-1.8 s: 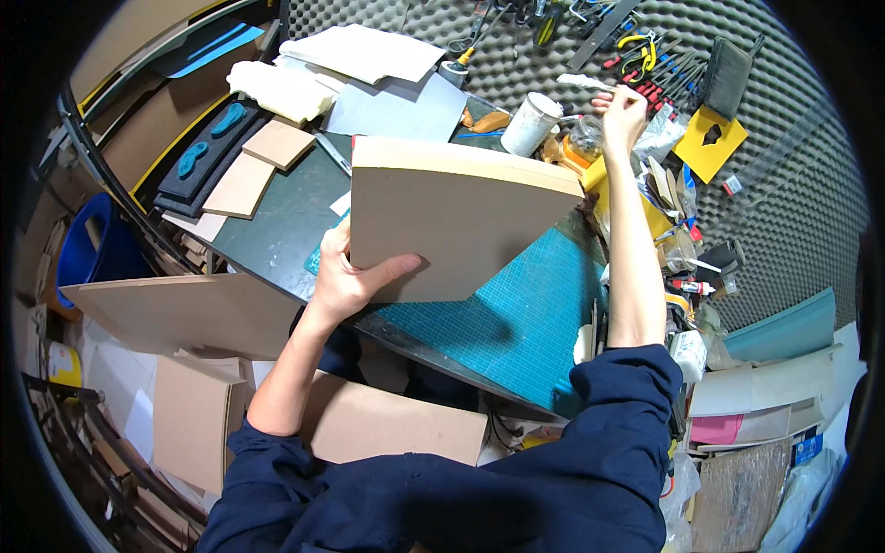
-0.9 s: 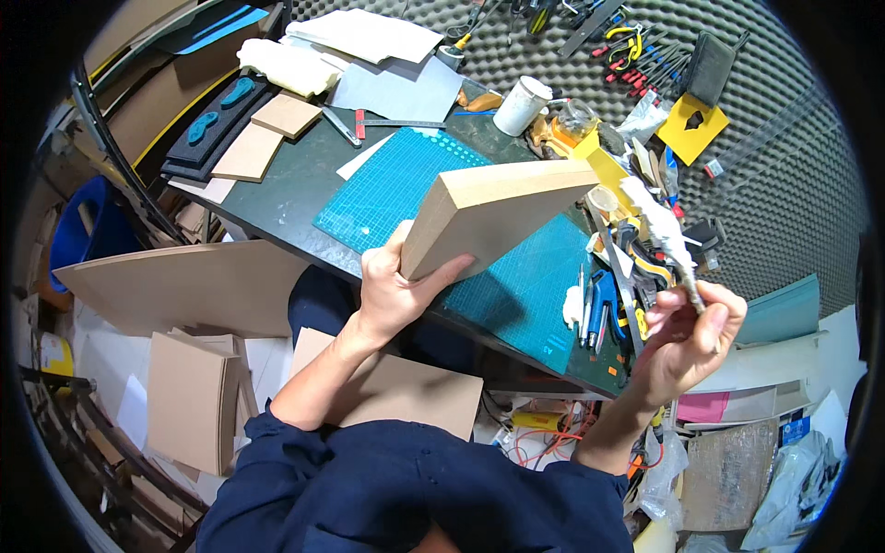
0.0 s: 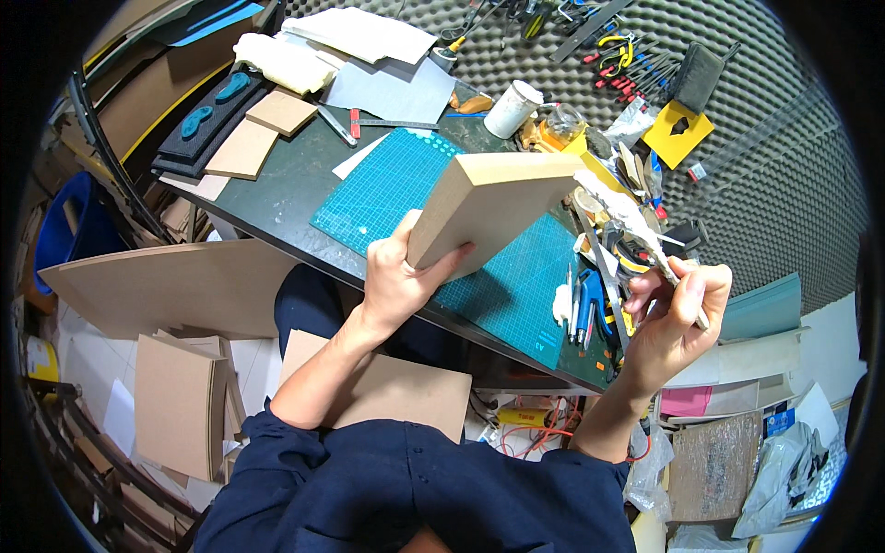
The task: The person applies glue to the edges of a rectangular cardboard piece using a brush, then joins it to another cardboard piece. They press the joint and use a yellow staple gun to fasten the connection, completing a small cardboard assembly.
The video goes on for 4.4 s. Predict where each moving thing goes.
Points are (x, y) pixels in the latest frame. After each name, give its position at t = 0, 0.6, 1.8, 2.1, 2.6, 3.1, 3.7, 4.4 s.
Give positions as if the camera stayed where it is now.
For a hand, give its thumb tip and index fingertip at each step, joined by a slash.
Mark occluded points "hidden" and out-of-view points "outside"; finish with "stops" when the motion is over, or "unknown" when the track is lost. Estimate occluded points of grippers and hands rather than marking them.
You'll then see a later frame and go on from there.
glue-crusted brush: (642, 235) (630, 235) (602, 248) (632, 237) (646, 216) (642, 203) (655, 216) (653, 198)
right hand: (698, 269)/(680, 267) (682, 262)/(665, 261) (671, 249)/(655, 262) (675, 240)/(660, 256) (684, 232)/(669, 246) (679, 216)/(663, 230) (691, 235)/(681, 240) (708, 234)/(687, 217)

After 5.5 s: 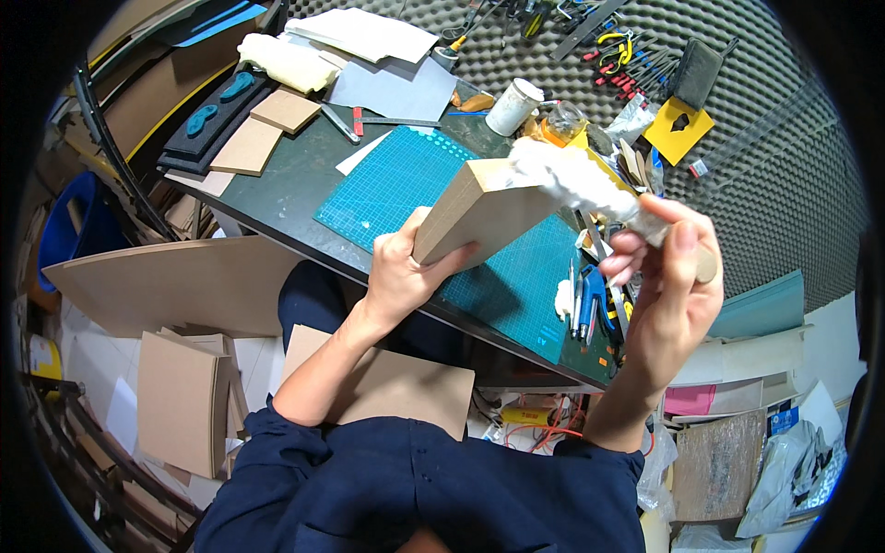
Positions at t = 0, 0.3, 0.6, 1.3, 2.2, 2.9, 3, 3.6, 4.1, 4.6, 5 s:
glue-crusted brush: (608, 199) (616, 185) (641, 184) (643, 181) (657, 183) (638, 177) (656, 171) (608, 157) (616, 159) (650, 162) (592, 155)
right hand: (680, 219)/(636, 200) (701, 227)/(653, 194) (702, 212)/(670, 190) (702, 202)/(666, 184) (713, 213)/(685, 189) (690, 160)/(667, 163) (701, 160)/(680, 161) (671, 143)/(643, 144) (673, 133)/(651, 137) (698, 145)/(676, 149) (676, 130)/(636, 137)

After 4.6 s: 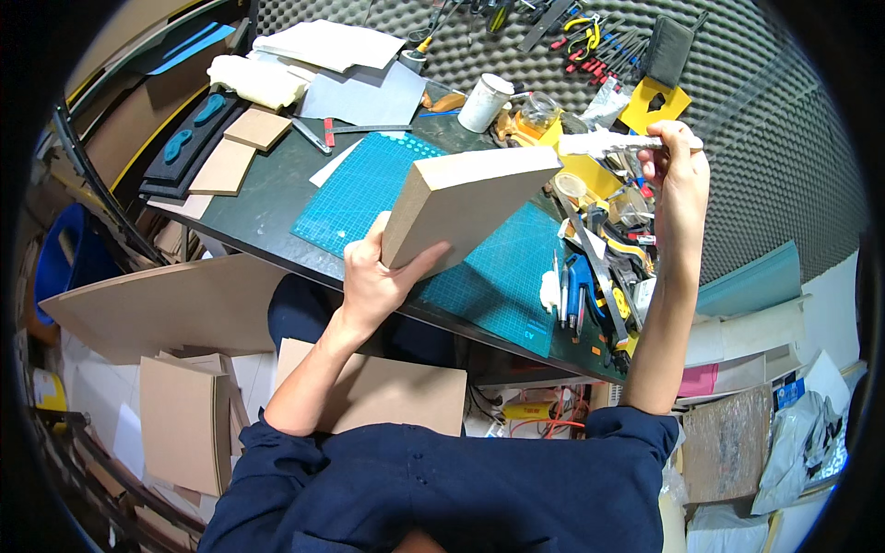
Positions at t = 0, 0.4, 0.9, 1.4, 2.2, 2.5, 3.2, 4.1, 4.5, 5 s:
glue-crusted brush: (619, 142) (546, 140) (522, 136) (507, 129) (543, 138) (561, 132) (622, 152) (578, 153) stops
left hand: (443, 249)/(420, 218) (440, 250)/(420, 211) (444, 251)/(423, 210) (442, 250)/(425, 212) (443, 251)/(422, 208) (441, 251)/(423, 211) (443, 246)/(422, 213) (496, 181)/(386, 91) (454, 159)/(374, 108) (345, 196)/(379, 126)
right hand: (668, 120)/(646, 126) (633, 103)/(591, 116) (588, 85)/(555, 94) (570, 69)/(544, 85) (591, 86)/(571, 101) (614, 91)/(592, 100) (639, 191)/(627, 176) (532, 190)/(578, 176) stops

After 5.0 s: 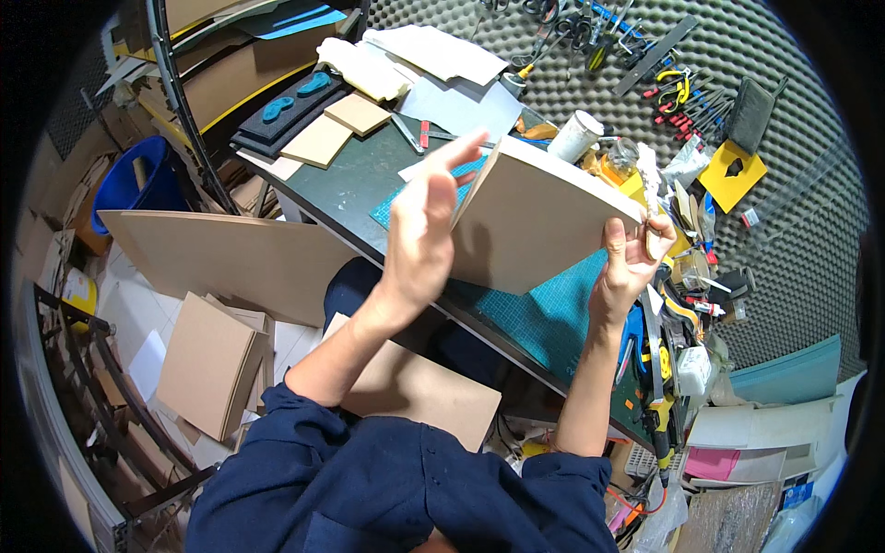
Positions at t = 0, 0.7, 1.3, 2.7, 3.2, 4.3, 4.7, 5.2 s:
thick rectangular cardboard block: (536, 216) (538, 228) (569, 250) (562, 233) (557, 242) (565, 261) (568, 241) (566, 240)
glue-crusted brush: (651, 194) (651, 204) (669, 223) (669, 220) (670, 228) (642, 180) (617, 137) (607, 134)
left hand: (439, 182)/(477, 134) (537, 66)/(542, 72) (592, 121)/(579, 130) (558, 108)/(550, 99) (499, 219)/(510, 163) (529, 270)/(532, 216) (538, 245)/(531, 194) (539, 242)/(529, 195)
right hand: (609, 223)/(652, 217) (605, 235)/(651, 232) (627, 277)/(668, 267) (621, 258)/(670, 252) (623, 257)/(670, 251) (719, 124)/(681, 134) (672, 82)/(633, 97) (654, 74)/(622, 95)

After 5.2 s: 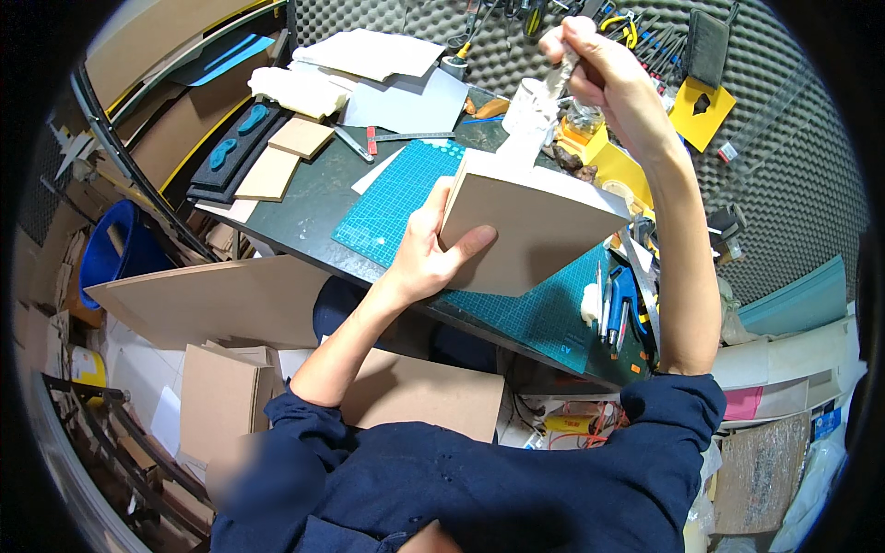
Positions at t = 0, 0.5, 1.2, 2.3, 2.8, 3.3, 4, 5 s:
thick rectangular cardboard block: (526, 224) (525, 225) (507, 215) (302, 255) (296, 272) (341, 260) (341, 272) (344, 264)
glue-crusted brush: (545, 102) (573, 115) (674, 204) (415, 125) (441, 182) (472, 214) (418, 228) (420, 230)
left hand: (496, 233)/(478, 185) (496, 233)/(478, 184) (471, 195)/(457, 157) (285, 309)/(253, 271) (287, 305)/(261, 270) (326, 288)/(313, 256) (330, 296)/(319, 263) (336, 287)/(322, 257)
right hand: (582, 25)/(553, 56) (615, 38)/(583, 68) (681, 244)/(677, 233) (405, 141)/(424, 121) (448, 199)/(442, 193) (467, 242)/(464, 234) (398, 261)/(410, 255) (400, 261)/(412, 245)

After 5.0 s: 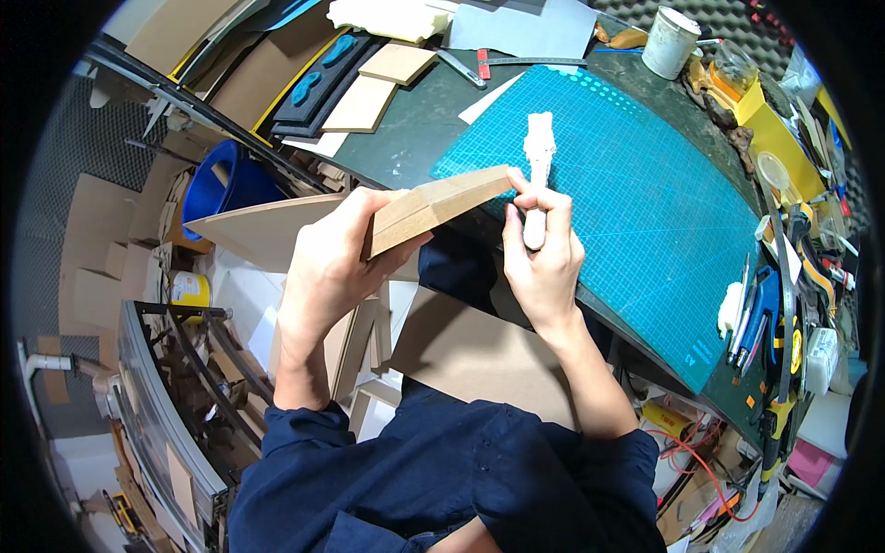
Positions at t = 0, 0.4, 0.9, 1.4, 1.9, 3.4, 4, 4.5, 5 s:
glue-crusted brush: (538, 174) (531, 169) (661, 152) (701, 125) (754, 48) (560, 224) (517, 247) (534, 241) (619, 166)
right hand: (511, 210)/(526, 193) (505, 213)/(521, 195) (701, 205)/(690, 179) (785, 178)/(740, 144) (797, 73)/(772, 60) (618, 247)/(613, 263) (587, 252)/(595, 277) (598, 223)/(602, 255) (669, 185)/(665, 208)

